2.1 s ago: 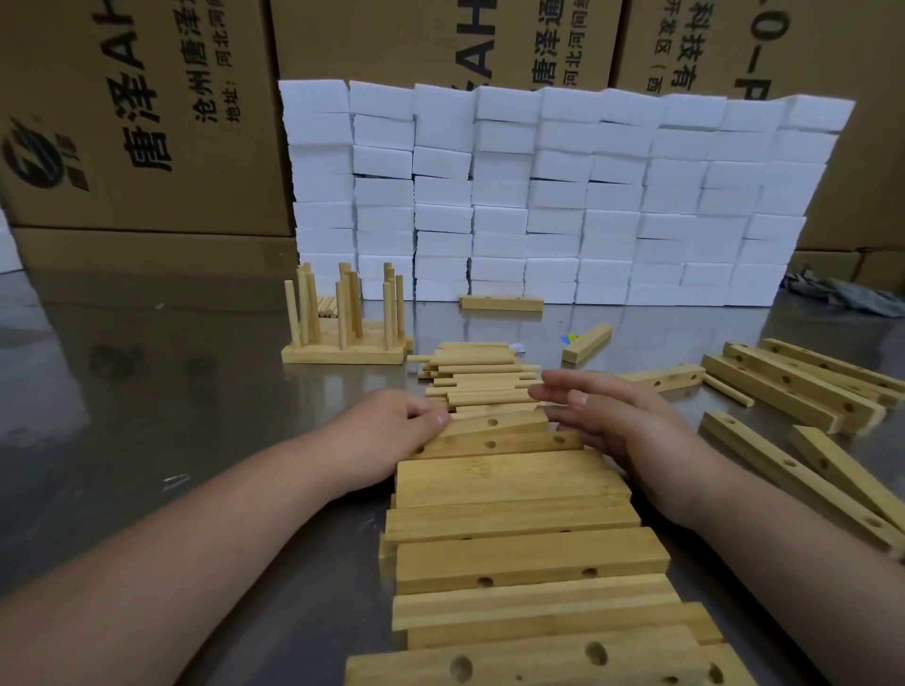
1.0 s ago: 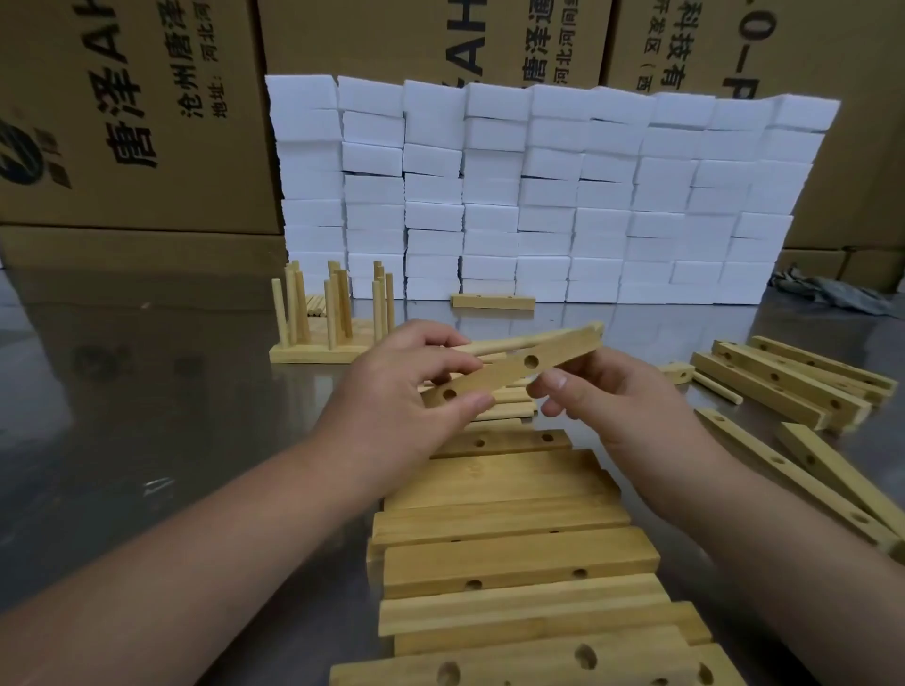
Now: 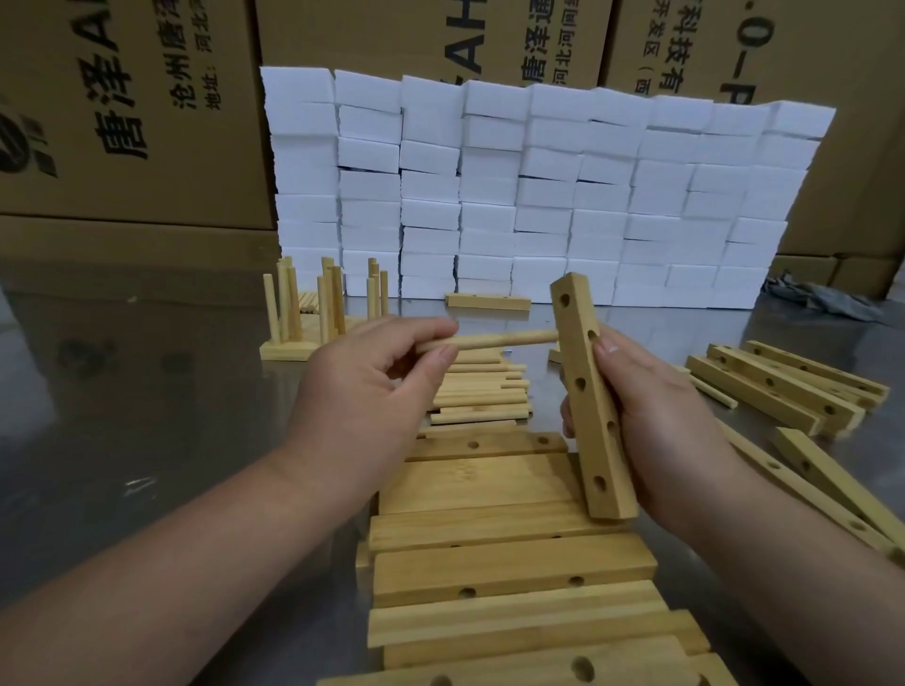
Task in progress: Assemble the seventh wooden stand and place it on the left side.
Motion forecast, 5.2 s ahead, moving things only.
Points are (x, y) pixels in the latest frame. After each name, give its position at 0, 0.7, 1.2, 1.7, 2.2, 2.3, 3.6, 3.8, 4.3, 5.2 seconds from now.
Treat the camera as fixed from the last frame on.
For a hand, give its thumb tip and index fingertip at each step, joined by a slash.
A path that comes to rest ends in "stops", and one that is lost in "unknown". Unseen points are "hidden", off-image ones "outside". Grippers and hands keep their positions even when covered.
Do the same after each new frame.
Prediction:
wooden bar with holes: (591, 396) (594, 408) (593, 426) (597, 421) (535, 349) (531, 349) (590, 350) (585, 350) (582, 340) (547, 341)
wooden dowel: (492, 341) (476, 338) (471, 348) (477, 355) (421, 320) (422, 323) (518, 265) (518, 275) (507, 257) (438, 276)
wooden dowel: hidden hidden hidden hidden hidden (471, 425) (468, 426) (465, 426) (482, 331) (487, 349)
left hand: (453, 346)/(471, 312) (440, 350)/(459, 325) (447, 340)/(461, 338) (442, 332)/(452, 395) (408, 314)/(411, 331) (402, 314)/(404, 337) (434, 422)/(436, 425) (433, 420)/(430, 429) (427, 350)/(448, 326) (469, 348)/(485, 340)
right hand: (582, 334)/(534, 321) (570, 353)/(548, 300) (553, 372)/(531, 346) (560, 362)/(541, 293) (552, 365)/(518, 323) (547, 368)/(514, 321) (593, 365)/(559, 363) (583, 369)/(556, 353) (587, 359)/(562, 313) (577, 357)/(537, 304)

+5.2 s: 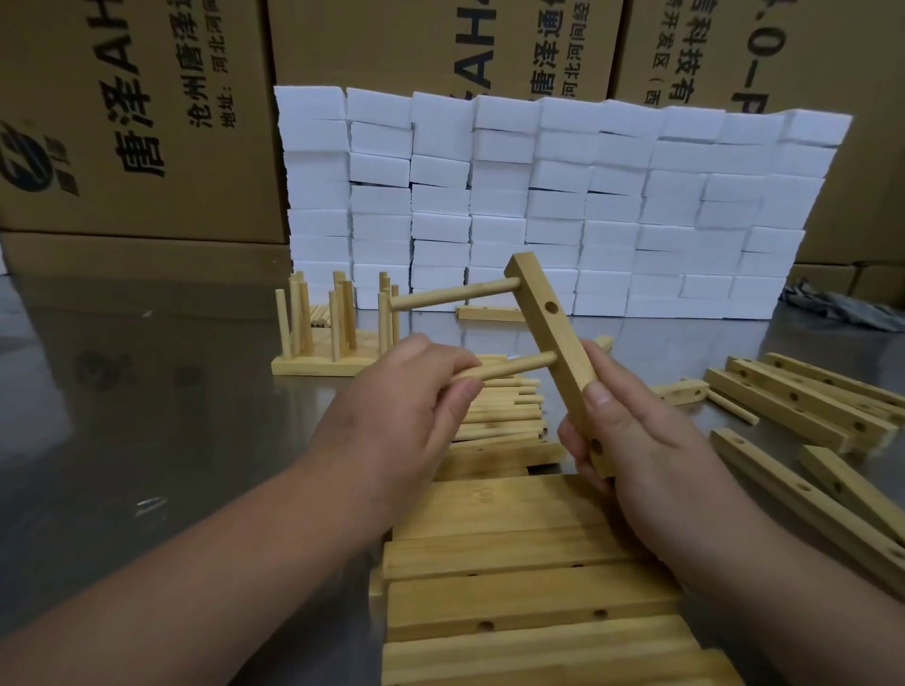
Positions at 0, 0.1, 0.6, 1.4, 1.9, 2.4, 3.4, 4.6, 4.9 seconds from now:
wooden bar with holes: (566, 361) (566, 362) (569, 359) (630, 352) (611, 360) (626, 348) (602, 352) (611, 336) (616, 333)
wooden dowel: (452, 294) (453, 297) (454, 308) (555, 273) (534, 290) (552, 266) (518, 270) (518, 250) (521, 248)
wooden dowel: (502, 368) (503, 369) (508, 375) (556, 327) (541, 342) (554, 316) (524, 325) stops
wooden dowel: hidden hidden (496, 436) (496, 436) (494, 440) (537, 411) (550, 423) (555, 426) (561, 425)
left hand: (484, 368)/(499, 358) (486, 361)/(501, 361) (471, 362)/(493, 409) (449, 417)/(472, 445) (455, 431)/(474, 449) (490, 392)/(470, 394) (528, 418)/(549, 414) (558, 419)/(565, 446) (552, 400)/(556, 439)
right hand: (597, 377)/(555, 322) (584, 374)/(557, 331) (584, 380)/(548, 337) (639, 352)/(607, 346) (627, 363)/(597, 344) (636, 356)/(596, 371) (614, 358)/(569, 405) (608, 359)/(571, 386) (610, 354)/(577, 374)

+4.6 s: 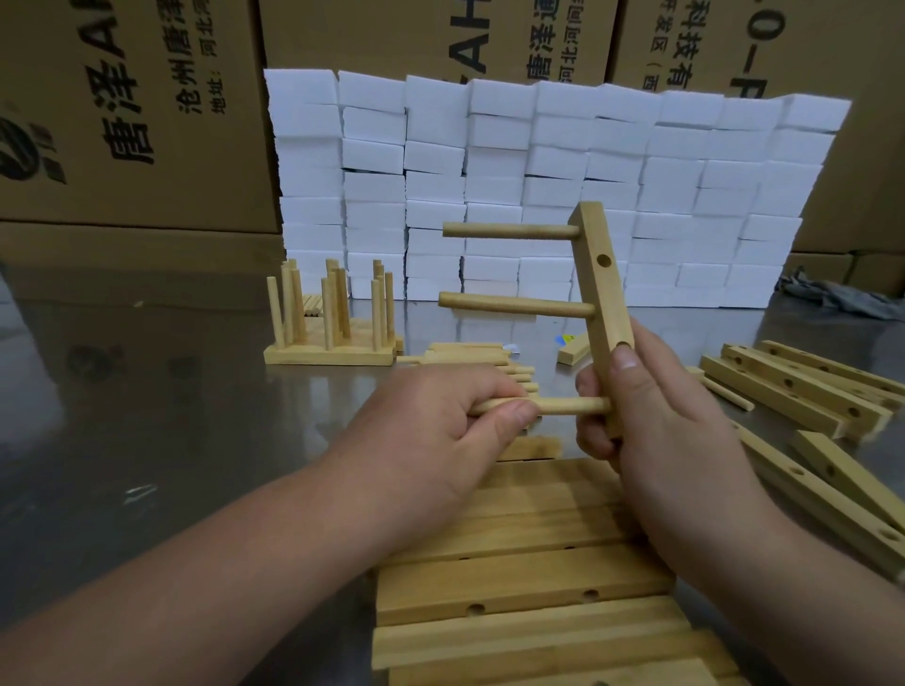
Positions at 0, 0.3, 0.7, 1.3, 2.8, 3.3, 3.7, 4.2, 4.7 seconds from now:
wooden bar with holes: (605, 318) (610, 315) (616, 319) (548, 393) (519, 377) (516, 374) (524, 367) (523, 375) (517, 376)
wooden dowel: (511, 231) (514, 228) (516, 230) (425, 271) (405, 286) (418, 279) (426, 272) (422, 287) (412, 284)
wooden dowel: (516, 304) (520, 302) (534, 292) (529, 294) (498, 289) (506, 285) (513, 276) (507, 288) (502, 287)
wooden dowel: (546, 406) (553, 405) (562, 386) (686, 316) (604, 274) (614, 273) (622, 268) (611, 274) (611, 277)
left hand: (550, 401)/(558, 429) (544, 382)/(548, 422) (421, 304)/(460, 333) (450, 319)/(468, 294) (423, 318)/(460, 339) (421, 324)/(442, 349) (428, 325)/(429, 324) (425, 337)/(443, 336) (432, 330)/(432, 343)
right hand: (601, 341)/(565, 369) (604, 337)/(570, 356) (643, 326)/(600, 298) (609, 333)/(502, 419) (591, 359)/(560, 369) (595, 360)/(559, 368) (598, 357)/(559, 361) (596, 363)/(564, 366) (589, 365)/(556, 367)

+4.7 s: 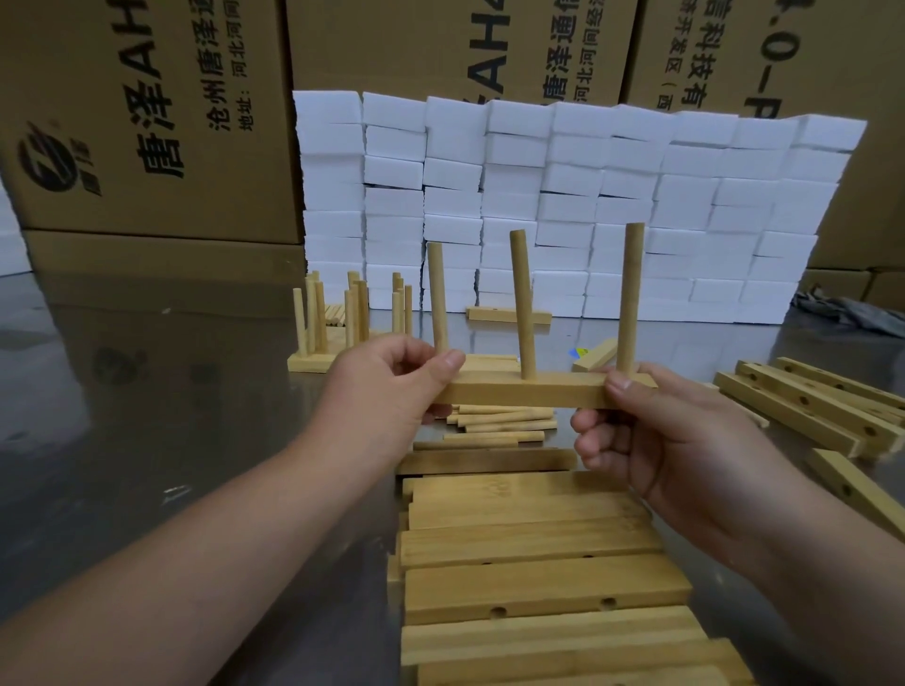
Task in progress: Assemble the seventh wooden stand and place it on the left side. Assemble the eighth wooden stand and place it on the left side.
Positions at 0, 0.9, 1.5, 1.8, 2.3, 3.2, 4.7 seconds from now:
wooden bar with holes: (537, 389) (544, 378) (426, 325) (327, 369) (353, 383) (358, 372) (351, 372)
wooden dowel: (438, 300) (459, 297) (353, 256) (248, 329) (292, 337) (301, 326) (307, 329)
wooden dowel: (523, 304) (539, 296) (423, 253) (312, 318) (343, 337) (349, 326) (354, 328)
wooden dowel: (631, 298) (644, 293) (505, 251) (370, 305) (397, 333) (398, 328) (406, 328)
left hand: (455, 343)/(455, 356) (460, 362)/(456, 336) (360, 318)/(353, 289) (271, 372)/(257, 361) (294, 374)/(284, 369) (301, 356)/(282, 359) (426, 424)/(432, 459)
right hand: (608, 380)/(575, 381) (620, 375)/(583, 376) (618, 363)/(601, 346) (616, 362)/(598, 351) (605, 370)/(582, 365) (617, 372)/(600, 372) (563, 408)/(536, 462)

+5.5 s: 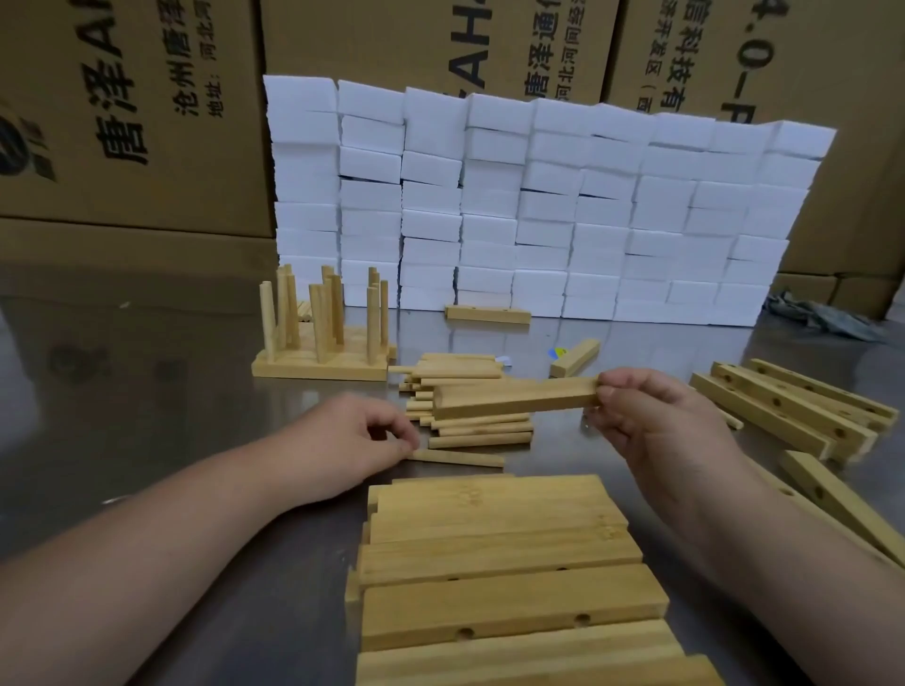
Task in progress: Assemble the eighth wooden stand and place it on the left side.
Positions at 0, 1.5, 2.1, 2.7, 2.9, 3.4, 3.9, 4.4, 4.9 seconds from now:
wooden bar with holes: (516, 397) (636, 473) (615, 443) (580, 399) (581, 399) (578, 389) (558, 366) (543, 351) (627, 338)
wooden dowel: (457, 458) (507, 379) (490, 359) (475, 334) (474, 336) (477, 345) (451, 326) (435, 320) (556, 249)
left hand: (419, 442)/(429, 452) (474, 376)/(509, 365) (457, 370)/(489, 348) (439, 345)/(461, 335) (435, 348)/(467, 342) (430, 339)/(466, 366) (408, 322)/(442, 360) (397, 311)/(410, 375) (387, 346)/(451, 427)
right hand: (588, 394)/(590, 384) (593, 360)/(550, 352) (582, 387)/(542, 332) (581, 381)/(540, 320) (578, 371)/(544, 310) (566, 388)/(545, 312) (570, 385)/(583, 304) (580, 410)/(548, 327) (638, 351)/(613, 337)

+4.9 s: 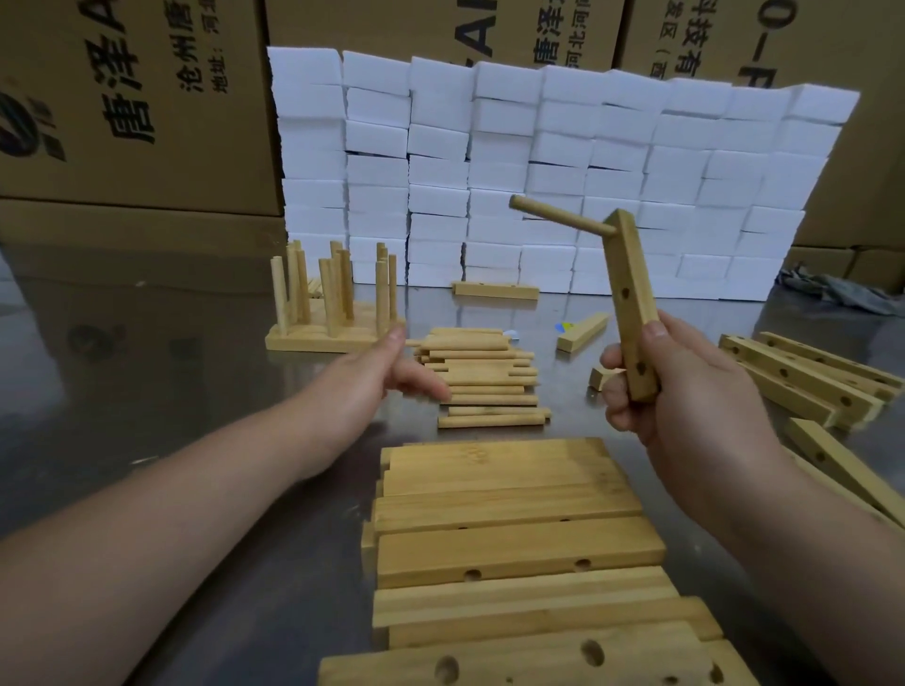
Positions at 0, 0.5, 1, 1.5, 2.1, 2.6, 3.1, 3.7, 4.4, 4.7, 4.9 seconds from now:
wooden bar with holes: (632, 304) (639, 315) (628, 318) (622, 322) (579, 322) (571, 315) (563, 308) (567, 301) (642, 296) (652, 307) (648, 308)
wooden dowel: (563, 216) (568, 235) (554, 243) (552, 244) (488, 259) (474, 250) (452, 254) (456, 250) (563, 226) (579, 231) (576, 234)
wooden dowel: (492, 420) (494, 420) (496, 420) (474, 430) (509, 332) (501, 328) (489, 321) (499, 326) (563, 295) (576, 291) (572, 294)
wooden dowel: hidden (494, 408) (494, 408) (494, 408) (494, 408) (494, 408) (494, 408) (494, 408) (494, 407) (470, 409) (450, 412)
left hand: (396, 315)/(459, 394) (434, 360)/(460, 432) (442, 360)/(471, 434) (447, 428)/(445, 429) (466, 350)/(482, 345) (454, 335)/(481, 326) (452, 320)/(470, 322) (454, 316)/(465, 369) (448, 356)/(490, 403) (453, 358)/(453, 425) (438, 391)/(432, 410)
right hand: (643, 317)/(618, 304) (646, 328)/(628, 315) (635, 333)/(619, 316) (629, 345)/(604, 310) (586, 360)/(561, 304) (576, 360)/(547, 296) (581, 349)/(551, 278) (578, 353)/(556, 273) (643, 329)/(648, 281) (660, 328)/(642, 299) (654, 329)/(634, 316)

